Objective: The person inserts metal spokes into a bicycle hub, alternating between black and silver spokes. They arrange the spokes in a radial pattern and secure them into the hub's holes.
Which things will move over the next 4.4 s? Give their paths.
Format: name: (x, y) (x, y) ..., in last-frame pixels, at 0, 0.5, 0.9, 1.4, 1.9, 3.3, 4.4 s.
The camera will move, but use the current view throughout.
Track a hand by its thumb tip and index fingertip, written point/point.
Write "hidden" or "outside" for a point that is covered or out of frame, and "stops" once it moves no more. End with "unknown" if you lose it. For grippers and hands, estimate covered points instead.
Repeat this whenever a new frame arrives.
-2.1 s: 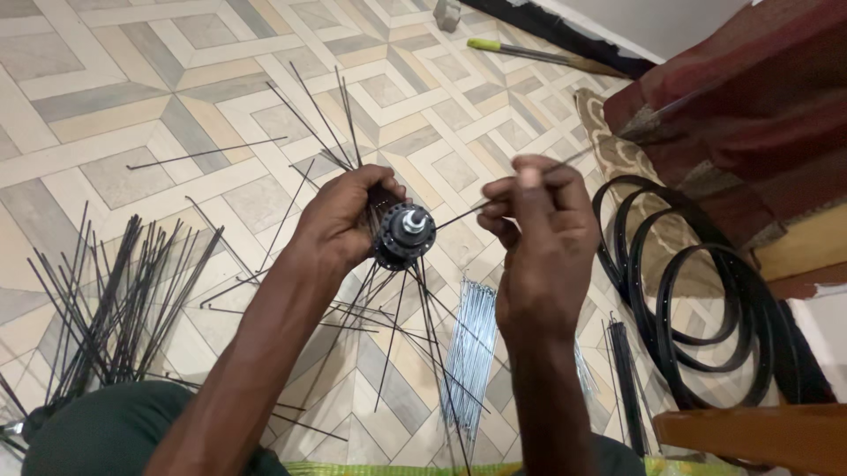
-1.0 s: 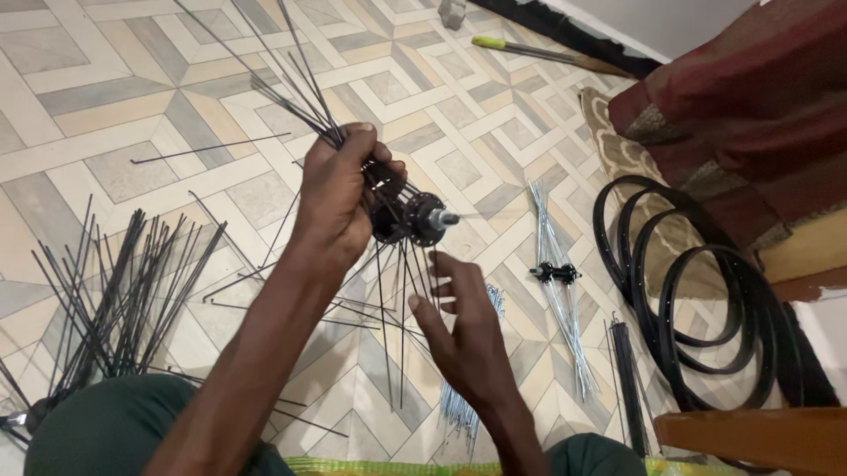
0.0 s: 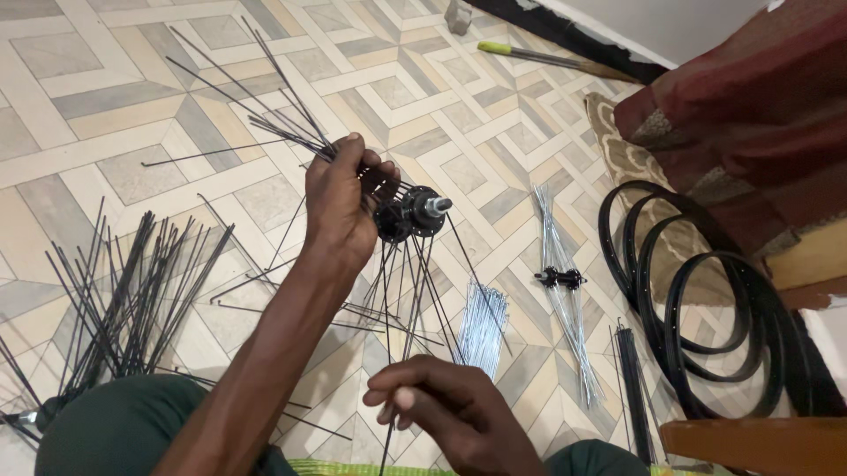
black bicycle hub with black spokes: (410, 216) (415, 216) (421, 215) (422, 215) (437, 211) (420, 207) (402, 272)
left hand: (356, 137)/(359, 146) (377, 158)/(376, 168) (368, 154)/(377, 166) (366, 147)/(375, 158) (372, 156)/(376, 161) (376, 154)/(381, 158) (421, 155)/(434, 150)
right hand: (406, 391)/(380, 391) (383, 382)/(372, 360) (427, 301)/(465, 265) (433, 320)/(441, 298) (393, 389)/(387, 364) (483, 336)/(478, 302) (458, 320)/(468, 280)

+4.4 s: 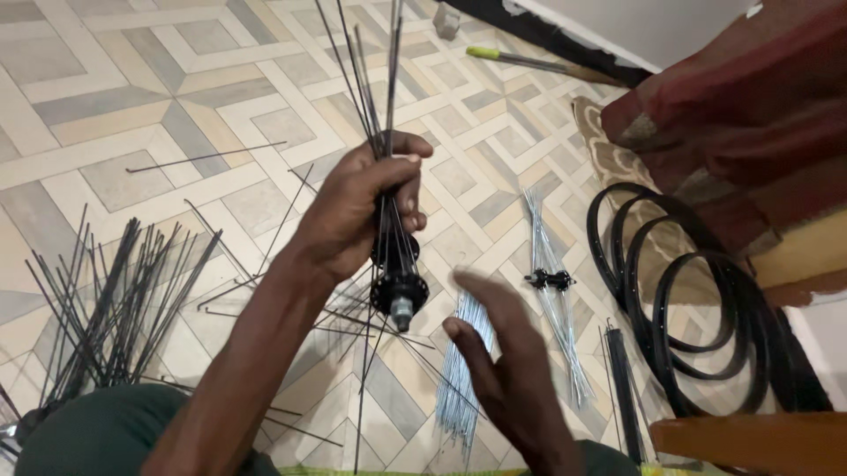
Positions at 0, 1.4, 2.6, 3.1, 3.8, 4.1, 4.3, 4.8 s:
black bicycle hub with black spokes: (397, 275) (404, 257) (422, 277) (403, 257) (394, 244) (424, 261) (434, 270) (426, 254)
left hand: (415, 158)/(427, 152) (398, 147)/(397, 151) (417, 153)/(417, 172) (392, 144)/(398, 155) (369, 129)/(370, 143) (405, 149)/(403, 175) (411, 163)/(414, 186) (396, 164)/(401, 182)
right hand: (453, 323)/(463, 282) (572, 363)/(543, 356) (423, 304)/(442, 281) (401, 304)/(422, 286) (468, 388)/(464, 355) (623, 371)/(594, 349) (636, 283)/(603, 274) (598, 251)/(598, 229)

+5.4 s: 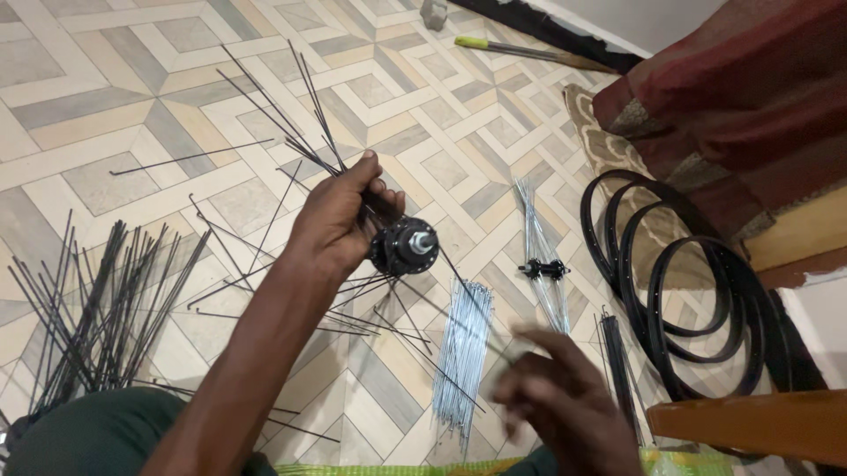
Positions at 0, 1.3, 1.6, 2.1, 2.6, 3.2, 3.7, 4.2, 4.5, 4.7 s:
black bicycle hub with black spokes: (402, 247) (427, 242) (434, 234) (431, 228) (432, 219) (424, 254) (390, 243) (364, 235) (355, 235) (359, 243)
left hand: (367, 152)/(375, 173) (369, 157)/(376, 179) (361, 159)/(375, 176) (351, 155)/(362, 174) (351, 156)/(363, 172) (369, 135)/(385, 161) (380, 143)/(374, 142) (333, 112)/(357, 156) (325, 111)/(346, 148) (343, 127)/(356, 163)
right hand: (532, 383)/(514, 338) (518, 303)/(502, 287) (455, 291)/(491, 257) (455, 296)/(470, 247) (427, 308)/(468, 254) (376, 318)/(379, 297) (465, 324)/(470, 294) (435, 323)/(443, 317) (468, 416)/(458, 369) (558, 413)/(532, 362)

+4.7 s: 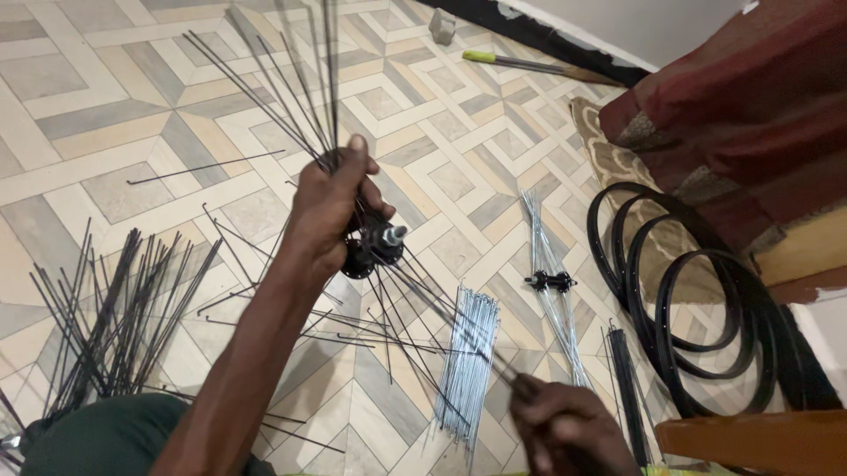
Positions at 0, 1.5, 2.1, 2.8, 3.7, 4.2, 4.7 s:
black bicycle hub with black spokes: (372, 250) (414, 278) (412, 267) (412, 264) (407, 290) (391, 290) (393, 274)
left hand: (359, 138)/(371, 173) (368, 170)/(388, 190) (353, 162)/(375, 182) (350, 154)/(374, 176) (367, 181)/(382, 197) (355, 165)/(371, 185) (326, 173)/(350, 184)
right hand: (565, 420)/(540, 369) (456, 275)/(475, 248) (559, 236)/(649, 214) (579, 286)/(563, 279) (578, 279)/(558, 256) (668, 403)/(606, 364) (416, 360)/(439, 326)

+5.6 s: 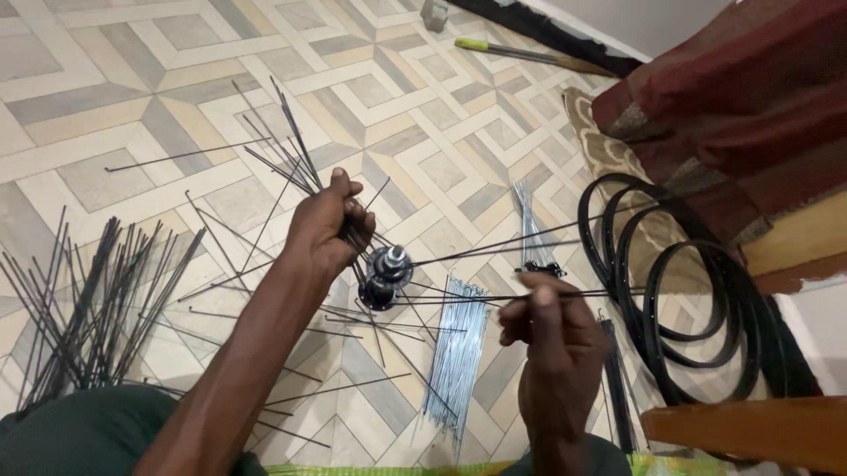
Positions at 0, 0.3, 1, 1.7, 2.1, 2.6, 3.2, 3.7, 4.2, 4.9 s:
black bicycle hub with black spokes: (384, 278) (388, 260) (398, 276) (394, 278) (402, 277) (410, 282) (398, 286) (395, 266) (393, 266) (420, 284)
left hand: (338, 169)/(358, 187) (327, 164)/(346, 180) (350, 162)/(367, 188) (355, 151)/(367, 183) (357, 149)/(370, 181) (371, 158)/(382, 188) (364, 166)/(378, 192) (325, 147)/(343, 170) (331, 142)/(352, 167) (366, 165)/(383, 189)
right hand: (547, 295)/(524, 282) (539, 302)/(516, 296) (437, 311)/(437, 297) (414, 303)/(435, 249) (446, 302)/(484, 241) (478, 245)/(475, 223) (506, 266)/(506, 255) (539, 278)/(545, 250) (585, 306)/(587, 303) (475, 268)/(494, 208)

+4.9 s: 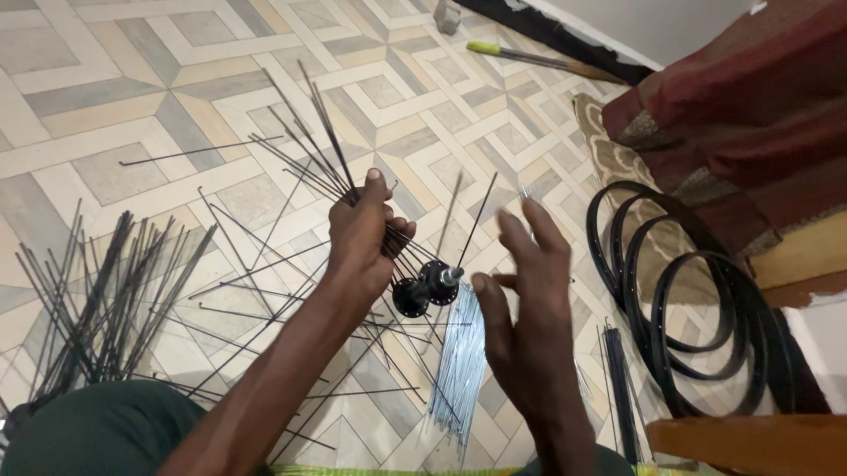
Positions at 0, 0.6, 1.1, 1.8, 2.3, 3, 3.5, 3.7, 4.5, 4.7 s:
black bicycle hub with black spokes: (425, 288) (421, 278) (426, 298) (477, 255) (451, 242) (462, 246) (477, 268) (488, 271) (489, 238) (478, 237)
left hand: (374, 170)/(390, 194) (360, 163)/(377, 187) (389, 179)/(396, 203) (472, 304)/(495, 219) (452, 271)/(449, 224) (458, 258)/(483, 239) (472, 277)/(495, 261) (479, 280)/(503, 263) (484, 261)/(495, 227) (473, 258)/(484, 231)
right hand: (483, 274)/(502, 215) (516, 286)/(563, 252) (403, 307)/(436, 247) (569, 265)/(507, 221) (600, 310)/(495, 222) (603, 284)/(609, 243) (615, 268)/(625, 242) (580, 252)/(605, 220) (629, 296)/(695, 310) (638, 312)/(699, 302)

